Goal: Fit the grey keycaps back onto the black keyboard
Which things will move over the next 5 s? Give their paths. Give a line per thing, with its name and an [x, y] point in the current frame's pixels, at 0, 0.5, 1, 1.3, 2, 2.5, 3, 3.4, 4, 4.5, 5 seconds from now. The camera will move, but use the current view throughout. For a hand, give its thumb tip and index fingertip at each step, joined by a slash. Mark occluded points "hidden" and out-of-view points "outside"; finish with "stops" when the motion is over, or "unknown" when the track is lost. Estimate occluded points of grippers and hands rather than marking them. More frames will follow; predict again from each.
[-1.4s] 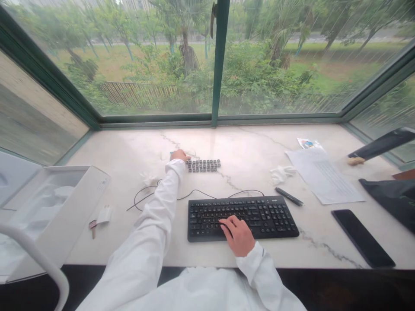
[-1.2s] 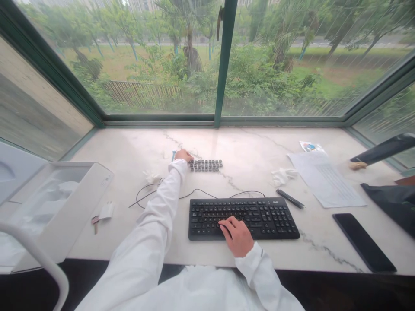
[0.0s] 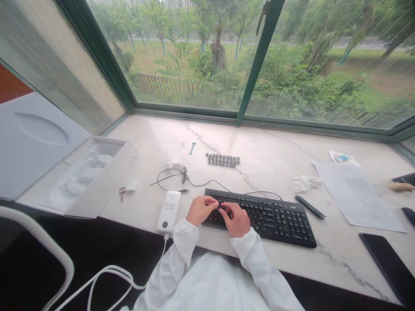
grey keycap: [219, 206] [216, 197] hidden hidden hidden hidden [218, 198] [217, 197] hidden hidden hidden
left hand: [217, 204]/[219, 204] [214, 196]/[217, 197] [215, 199]/[215, 197] [217, 201]/[217, 197] [215, 200]/[218, 197] [215, 198]/[218, 200] [215, 198]/[216, 198] [215, 198]/[215, 197] [213, 198]/[209, 192] [212, 198]/[210, 192] [207, 207]/[204, 207]
right hand: [222, 209]/[222, 206] [224, 209]/[222, 208] [225, 210]/[222, 209] [226, 210]/[222, 209] [225, 211]/[222, 209] [225, 211]/[221, 209] [222, 201]/[221, 201] [220, 197]/[220, 199] [220, 197]/[221, 200] [219, 197]/[220, 200] [233, 218]/[234, 222]

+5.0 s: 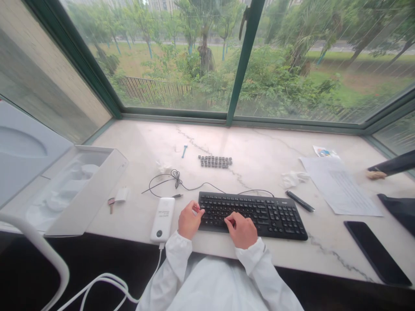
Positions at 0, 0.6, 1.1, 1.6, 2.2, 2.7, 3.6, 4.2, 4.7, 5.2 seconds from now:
grey keycap: [200, 157] [200, 157] [199, 156] hidden hidden hidden hidden [213, 205] stops
left hand: [202, 211]/[199, 211] [197, 164]/[197, 162] [200, 157]/[199, 155] [198, 156]/[197, 154] [212, 203]/[214, 199] [213, 209]/[213, 203] [213, 208]/[212, 206] [211, 207]/[213, 206] stops
right hand: [229, 219]/[229, 223] [231, 225]/[230, 229] [236, 226]/[235, 230] [234, 225]/[233, 229] [229, 223]/[229, 226] [227, 223]/[227, 226] [226, 219]/[226, 222] [216, 207]/[215, 206] stops

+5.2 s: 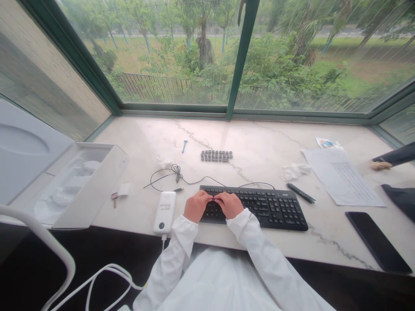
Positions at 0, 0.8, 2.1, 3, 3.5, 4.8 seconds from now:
left hand: [210, 199]/[212, 199] [208, 202]/[213, 201] [212, 201]/[212, 198] [212, 200]/[212, 198] [213, 199]/[212, 198] [205, 192]/[201, 191]

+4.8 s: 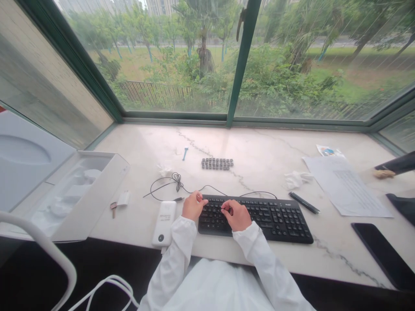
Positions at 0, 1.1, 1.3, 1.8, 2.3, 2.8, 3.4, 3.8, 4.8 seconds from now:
grey keycap: [204, 160] [204, 159] [204, 158] [208, 164] [219, 209] hidden hidden hidden [219, 209]
left hand: [206, 201]/[202, 200] [205, 157]/[200, 159] [205, 159]/[200, 160] [209, 162]/[207, 165] [218, 208]/[217, 211] [210, 203]/[211, 207] [210, 202]/[210, 205] [210, 202]/[210, 205] [217, 209]/[216, 208]
right hand: [225, 210]/[223, 209] [239, 220]/[236, 219] [240, 220]/[237, 219] [234, 215]/[233, 214] [222, 211]/[221, 209] stops

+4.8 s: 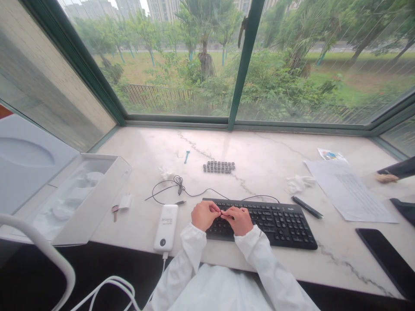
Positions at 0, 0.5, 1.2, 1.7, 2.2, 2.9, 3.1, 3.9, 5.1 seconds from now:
grey keycap: [209, 162] [209, 162] [209, 162] [209, 162] [209, 162] [211, 160] [222, 188] [226, 212] [225, 213]
left hand: [219, 214]/[217, 212] [218, 214]/[218, 214] [203, 190]/[200, 190] [208, 161]/[206, 161] [210, 162]/[207, 160] [212, 161]/[209, 160] [222, 187]/[220, 187] [223, 211]/[224, 211] [222, 214]/[226, 213]
right hand: [223, 213]/[222, 215] [224, 213]/[223, 217] [232, 218]/[228, 217] [235, 223]/[231, 216] [244, 224]/[239, 218] [244, 225]/[239, 220] [239, 224]/[235, 219] [229, 215]/[228, 213] [228, 215]/[229, 215]

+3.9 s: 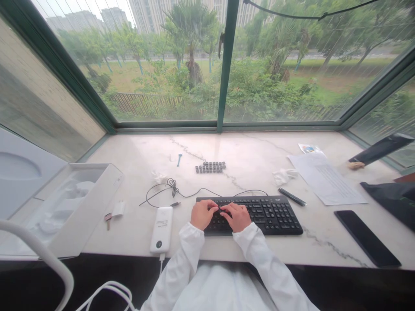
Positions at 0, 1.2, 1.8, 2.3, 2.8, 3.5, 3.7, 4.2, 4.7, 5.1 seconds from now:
left hand: [217, 208]/[218, 208] [216, 211]/[219, 210] [217, 210]/[219, 213] [217, 212]/[219, 217] [217, 209]/[218, 215] [216, 211]/[218, 210] [217, 211]/[218, 211] [215, 211]/[218, 215] [214, 211]/[216, 213] [198, 195]/[198, 194]

